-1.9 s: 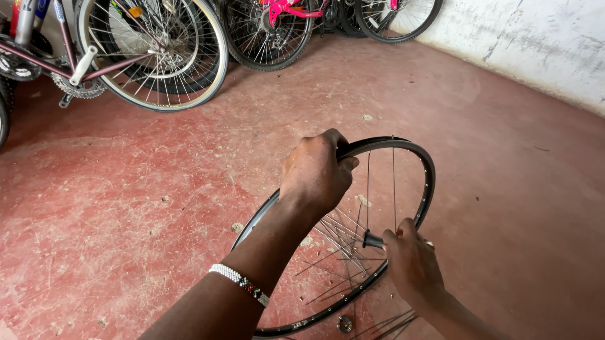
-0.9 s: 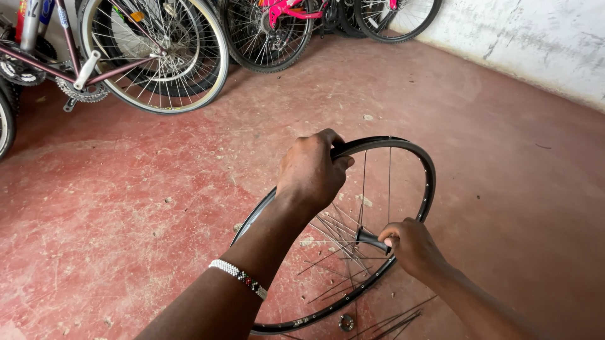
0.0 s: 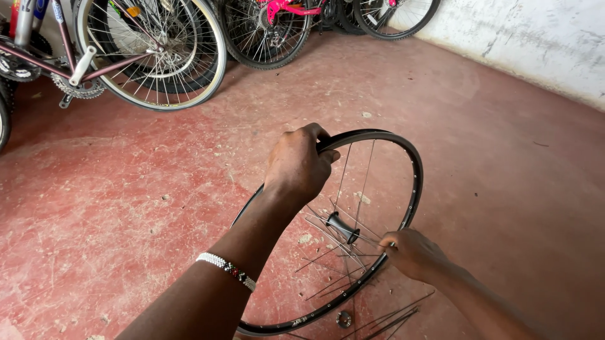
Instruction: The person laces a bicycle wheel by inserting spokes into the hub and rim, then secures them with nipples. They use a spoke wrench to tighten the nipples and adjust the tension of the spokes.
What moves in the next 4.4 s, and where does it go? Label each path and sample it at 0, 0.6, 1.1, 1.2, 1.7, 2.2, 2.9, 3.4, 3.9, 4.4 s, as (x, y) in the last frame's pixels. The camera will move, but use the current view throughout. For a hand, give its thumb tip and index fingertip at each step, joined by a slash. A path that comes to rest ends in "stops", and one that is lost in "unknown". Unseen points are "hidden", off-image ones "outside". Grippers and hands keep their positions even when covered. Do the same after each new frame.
black wheel hub: (343, 228) (339, 228) (344, 230) (346, 231) (350, 232) (356, 236) (349, 229) (341, 229) (345, 231) (331, 231)
right hand: (392, 251)/(385, 254) (395, 259)/(385, 255) (382, 248)/(397, 263) (384, 250)/(383, 252) (390, 250)/(368, 242) (390, 256)/(381, 250) (390, 258)/(368, 241) (375, 256)/(372, 266) (387, 256)/(363, 241) (388, 274)/(374, 282)

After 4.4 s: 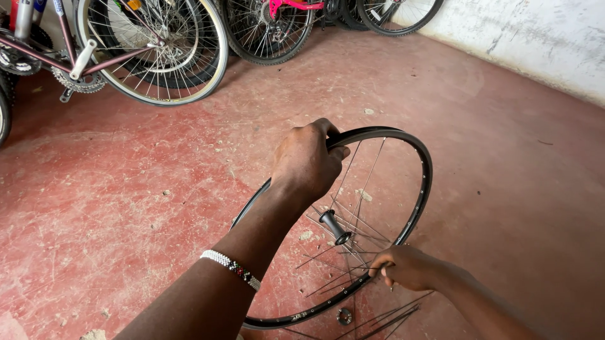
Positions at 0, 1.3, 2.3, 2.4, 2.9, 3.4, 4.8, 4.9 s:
black wheel hub: (335, 228) (337, 235) (324, 247) (327, 245) (342, 249) (340, 250) (310, 235) (304, 234)
thin metal spoke: (366, 184) (364, 198) (347, 200) (345, 203) (348, 190) (348, 183) hidden hidden
left hand: (343, 152)/(333, 149) (350, 148)/(324, 156) (367, 152)/(359, 144) (364, 152)/(358, 145) (360, 142)/(364, 138) (364, 144)/(359, 147) (371, 153)/(358, 152) (373, 153)/(359, 153)
right hand: (391, 272)/(376, 279) (384, 156)/(389, 157) (344, 184)/(333, 195) (344, 191)/(333, 199) (343, 185)/(335, 188) (341, 184)/(332, 191) (325, 185)/(318, 183) (330, 187)/(318, 184)

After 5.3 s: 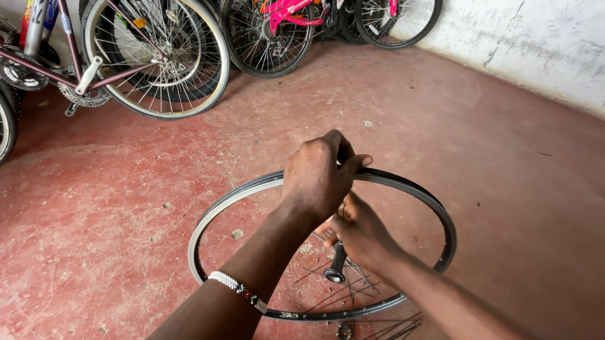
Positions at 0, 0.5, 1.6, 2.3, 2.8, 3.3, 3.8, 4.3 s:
black wheel hub: (337, 263) (326, 269) (343, 261) (360, 256) (331, 250) (325, 233) (346, 252) (345, 249)
thin metal spoke: hidden hidden hidden (354, 198) (332, 212) (338, 206) (344, 201) (342, 198)
left hand: (367, 163)/(350, 165) (357, 160)/(357, 161) (360, 158)/(343, 158) (361, 143)/(347, 150) (359, 158)/(348, 153) (343, 161)/(346, 165) (354, 160)/(356, 164) (355, 160)/(353, 164)
right hand: (332, 216)/(322, 195) (330, 220)/(320, 220) (334, 209)/(337, 212) (351, 166)/(352, 159) (353, 153)/(355, 151) (354, 148)/(356, 149) (360, 137)/(367, 133) (363, 130)/(352, 135)

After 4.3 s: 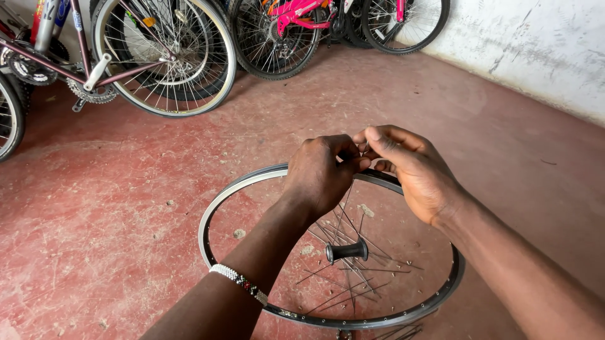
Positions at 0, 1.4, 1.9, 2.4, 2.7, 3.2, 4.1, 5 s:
black wheel hub: (347, 251) (348, 255) (347, 254) (347, 254) (346, 257) (345, 254) (345, 252) (323, 252)
left hand: (359, 163)/(357, 167) (363, 162)/(356, 166) (361, 161)/(355, 165) (363, 161)/(357, 167) (363, 160)/(358, 165) (364, 161)/(358, 167) (364, 163)/(357, 167) (377, 181)/(362, 166)
right hand: (368, 133)/(357, 138) (373, 132)/(361, 133) (370, 134)/(360, 134) (371, 133)/(361, 136) (370, 135)/(365, 135) (370, 135)/(360, 138) (376, 132)/(364, 130) (376, 135)/(371, 134)

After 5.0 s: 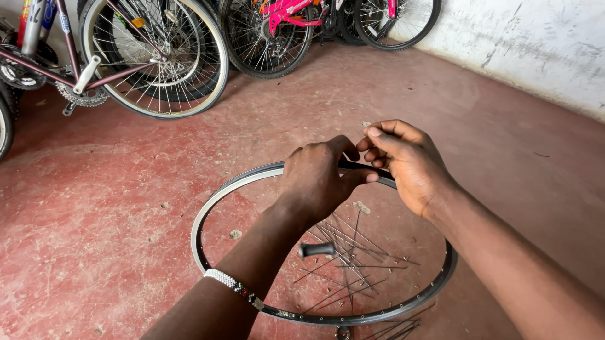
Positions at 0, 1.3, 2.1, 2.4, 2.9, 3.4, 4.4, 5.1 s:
black bicycle rim: (324, 243) (327, 235) (335, 238) (329, 238) (335, 239) stops
black wheel hub: (318, 249) (313, 232) (318, 237) (339, 252) (330, 245) (318, 241) (306, 242) (314, 244)
thin metal spoke: hidden hidden (285, 257) (290, 262) (299, 270) hidden hidden hidden
thin metal spoke: hidden (328, 194) (332, 196) (337, 195) (339, 194) (335, 198) (360, 137) (360, 138)
left hand: (370, 177)/(355, 162) (345, 165)/(349, 159) (343, 155)/(342, 151) (341, 148)/(342, 150) (347, 144)/(348, 147) (348, 156)/(350, 160) (354, 156)/(362, 157) (353, 155)/(361, 156)
right hand: (369, 131)/(364, 130) (334, 197)/(329, 191) (332, 179)/(326, 186) (330, 191)/(335, 214) (361, 131)/(360, 133) (345, 145)/(347, 141) (375, 123)/(364, 120) (367, 119)/(365, 125)

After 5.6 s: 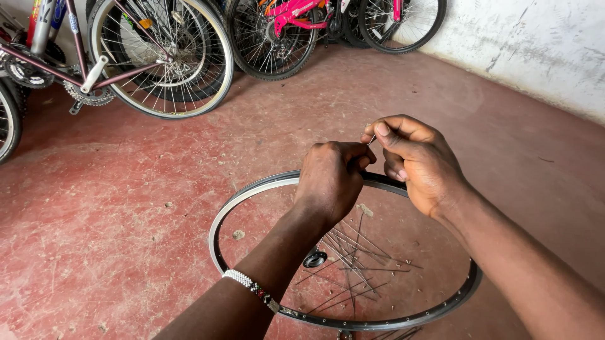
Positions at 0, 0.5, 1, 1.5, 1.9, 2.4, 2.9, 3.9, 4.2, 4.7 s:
black bicycle rim: (345, 249) (351, 250) (365, 251) (365, 250) (370, 254) (368, 252) (357, 250) (315, 249) (308, 252) (307, 259)
black wheel hub: (316, 255) (312, 241) (323, 211) (333, 214) (333, 230) (327, 216) (330, 211) (322, 238) (326, 227) (332, 237)
thin metal spoke: (370, 143) (366, 140) (363, 164) (361, 167) (361, 168) (351, 159) (350, 155) (343, 163) (346, 154) (340, 165)
left hand: (363, 163)/(370, 164) (355, 153)/(344, 151) (337, 228)/(309, 218) (346, 225)/(323, 218) (342, 227)/(328, 221) (316, 210)/(304, 210) (311, 194)/(313, 207) (330, 200)/(333, 226) (326, 191)/(329, 206) (346, 206)/(343, 214)
right hand: (377, 124)/(369, 129) (379, 123)/(371, 124) (404, 119)/(397, 123) (403, 118)/(396, 123) (393, 116)/(396, 125) (392, 115)/(396, 133) (390, 104)/(392, 125) (356, 101)/(362, 124) (366, 91)/(369, 94) (336, 100)/(330, 111)

